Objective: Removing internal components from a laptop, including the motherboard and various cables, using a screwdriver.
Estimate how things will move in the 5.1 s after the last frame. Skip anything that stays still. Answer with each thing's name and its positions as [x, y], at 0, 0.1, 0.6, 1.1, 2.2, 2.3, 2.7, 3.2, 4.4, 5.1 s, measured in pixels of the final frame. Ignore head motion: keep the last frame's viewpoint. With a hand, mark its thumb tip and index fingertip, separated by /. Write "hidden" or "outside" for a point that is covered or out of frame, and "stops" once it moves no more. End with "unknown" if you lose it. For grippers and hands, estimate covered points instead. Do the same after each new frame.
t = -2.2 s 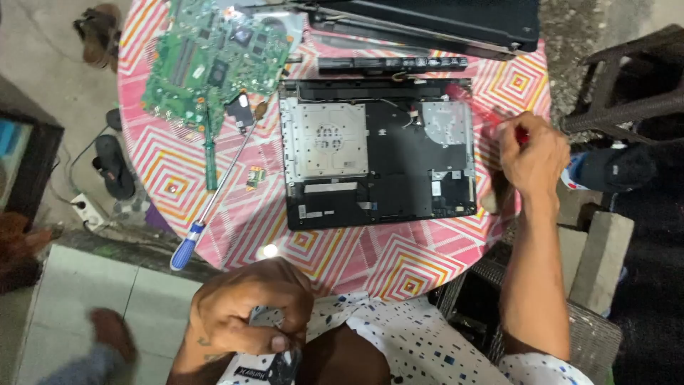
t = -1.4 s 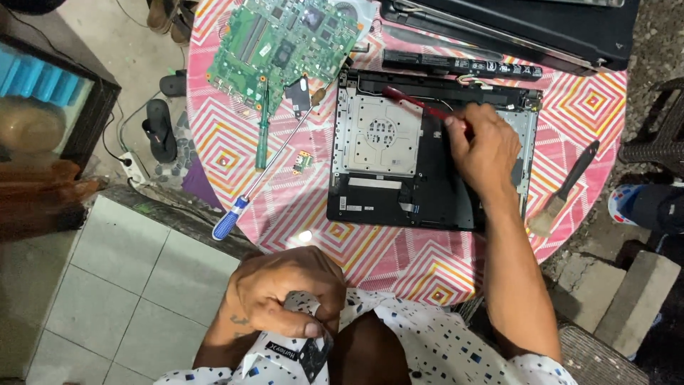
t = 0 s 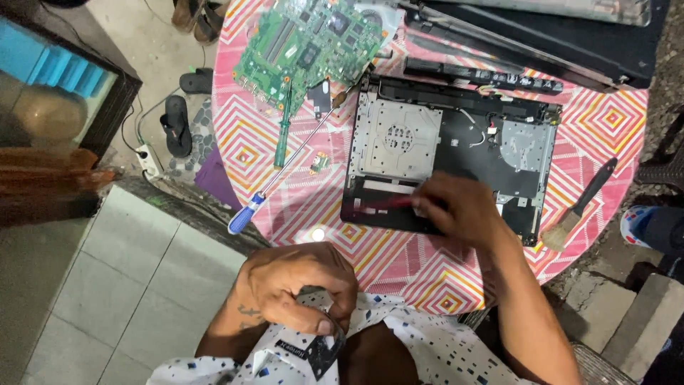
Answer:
red toothbrush: [400, 203] [396, 181] [444, 168] [482, 190] [532, 260] [541, 264] [545, 278] [549, 282] [542, 266] [546, 260]
left hand: [334, 328]/[355, 308] [340, 331]/[335, 321] [353, 316]/[346, 310] [370, 185]/[364, 183] stops
right hand: [417, 202]/[413, 200] [421, 184]/[424, 183] [471, 175]/[472, 176] [502, 199]/[504, 201] [551, 276]/[552, 276] [554, 281]/[555, 281] [552, 289]/[556, 288] [558, 298]/[562, 299] [555, 284]/[555, 283] [557, 276]/[560, 278]

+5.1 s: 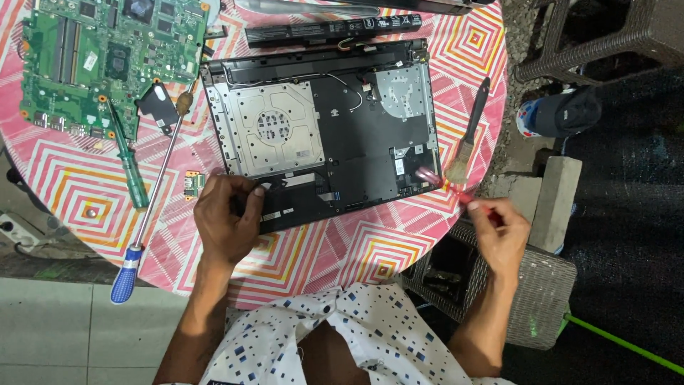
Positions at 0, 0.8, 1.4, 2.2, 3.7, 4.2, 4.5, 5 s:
red toothbrush: [457, 194] [446, 179] [444, 52] [447, 77] stops
black disassembled laptop: [324, 134] [327, 135] [334, 136] [345, 137] [338, 134] [336, 142] [336, 150] [335, 149]
left hand: [258, 187]/[251, 190] [259, 188]/[252, 191] [262, 187]/[253, 185] [218, 179]/[217, 168] [243, 232]/[222, 205] [253, 236]/[226, 213] [239, 239]/[206, 196] [242, 250]/[228, 212]
right hand: [470, 205]/[473, 206] [459, 187]/[463, 188] [467, 90]/[466, 66] [429, 173]/[432, 166] [421, 167]/[431, 151] [426, 174]/[436, 159] [429, 181]/[441, 166] [425, 209]/[427, 173]

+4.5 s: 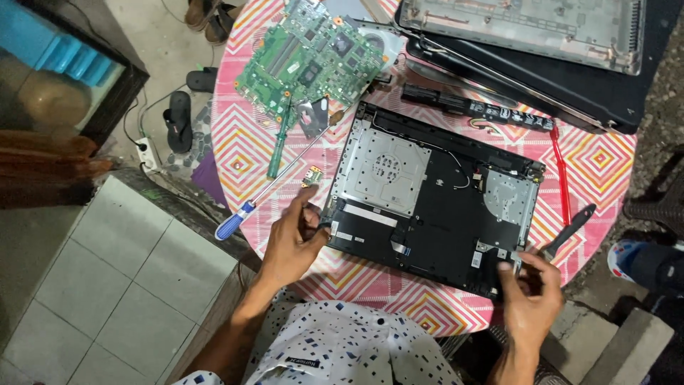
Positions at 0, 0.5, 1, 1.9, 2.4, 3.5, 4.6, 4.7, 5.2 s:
black disassembled laptop: [433, 199] [432, 198] [445, 196] [461, 139] [464, 130] [453, 136] [462, 143] [461, 147] [444, 198]
left hand: [325, 233]/[318, 189] [324, 243]/[323, 209] [375, 299]/[379, 257] [372, 284]/[377, 254] [370, 284]/[375, 254] [371, 256]/[373, 223] [412, 55]/[403, 62] [418, 68]/[406, 52] [332, 145]/[344, 131]
right hand: [504, 264]/[521, 255] [491, 286]/[505, 255] [565, 282]/[585, 243] [665, 66]/outside [658, 30]/outside outside/[667, 52] outside [609, 44]/outside [507, 277]/[497, 247]

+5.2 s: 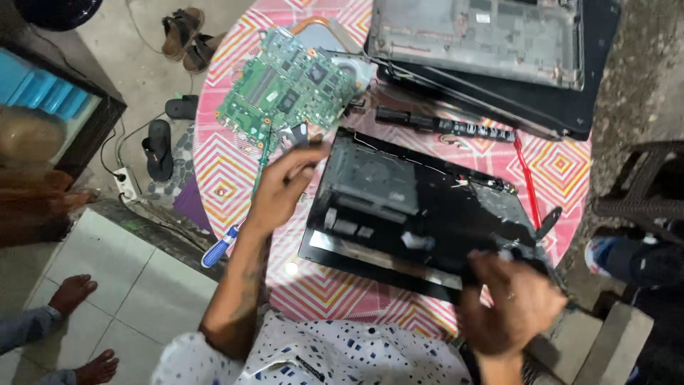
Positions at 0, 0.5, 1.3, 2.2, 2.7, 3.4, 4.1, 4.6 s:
red toothbrush: [527, 180] [527, 180] [553, 192] [528, 179] [531, 174] stops
left hand: [314, 168]/[325, 154] [312, 217]/[315, 206] [280, 174]/[267, 163] [280, 172]/[272, 164] [273, 169]/[268, 160] [281, 171]/[273, 166] stops
right hand: [485, 283]/[474, 255] [402, 292]/[420, 267] [538, 229]/[550, 227] [533, 210]/[538, 207] [549, 210]/[545, 216] [538, 206]/[539, 210] [537, 207]/[535, 209] [547, 207]/[539, 235]

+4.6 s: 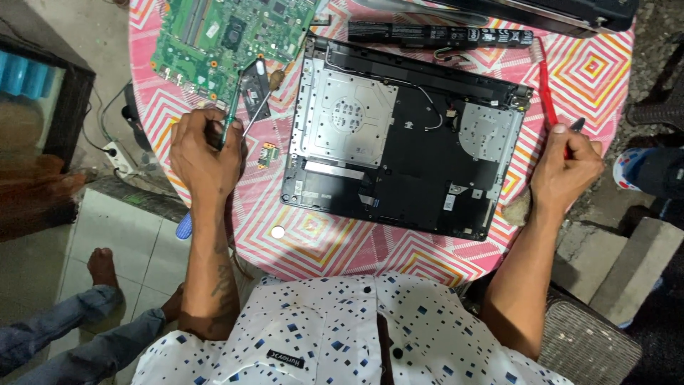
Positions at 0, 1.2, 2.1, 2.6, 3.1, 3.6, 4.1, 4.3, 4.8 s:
red toothbrush: [545, 91] [542, 91] [537, 99] [536, 113] [535, 134] [535, 127] [536, 123] [534, 114] [538, 113]
left hand: [233, 125]/[223, 120] [233, 123]/[223, 120] [386, 224]/[385, 215] [384, 224]/[382, 226] [394, 214]/[389, 217] [396, 169]/[392, 169] [392, 157]/[389, 158] [390, 158]/[385, 158] [403, 135]/[404, 130]
right hand: [563, 125]/[553, 160] [550, 127]/[549, 132] [555, 126]/[548, 135] [553, 129]/[548, 128] [550, 129]/[551, 154] [552, 124]/[548, 145] [552, 129]/[545, 134] [548, 129]/[543, 138] [552, 128]/[543, 128]

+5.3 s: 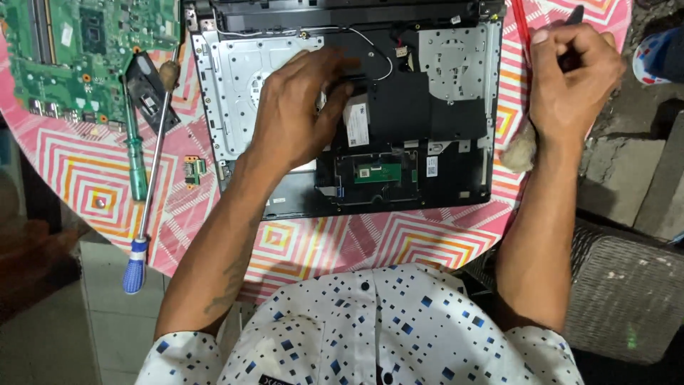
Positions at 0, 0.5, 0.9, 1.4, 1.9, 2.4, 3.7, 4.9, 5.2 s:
red toothbrush: [519, 19] [515, 12] [515, 11] [516, 21] [518, 26] [517, 25] [519, 17] outside outside
left hand: [345, 85]/[354, 65] [341, 91]/[349, 75] [339, 89]/[349, 76] [346, 91]/[350, 83] [362, 204]/[394, 147] [362, 200]/[393, 147] [399, 155]/[399, 84] [393, 157]/[402, 95] [393, 157]/[401, 96]
right hand: [543, 32]/[537, 44] [543, 34]/[532, 42] [541, 33]/[534, 48] [542, 33]/[536, 47] [546, 32]/[535, 38] [546, 31]/[535, 37] [554, 36]/[545, 37] [544, 35]/[549, 35] [534, 40]/[538, 45]

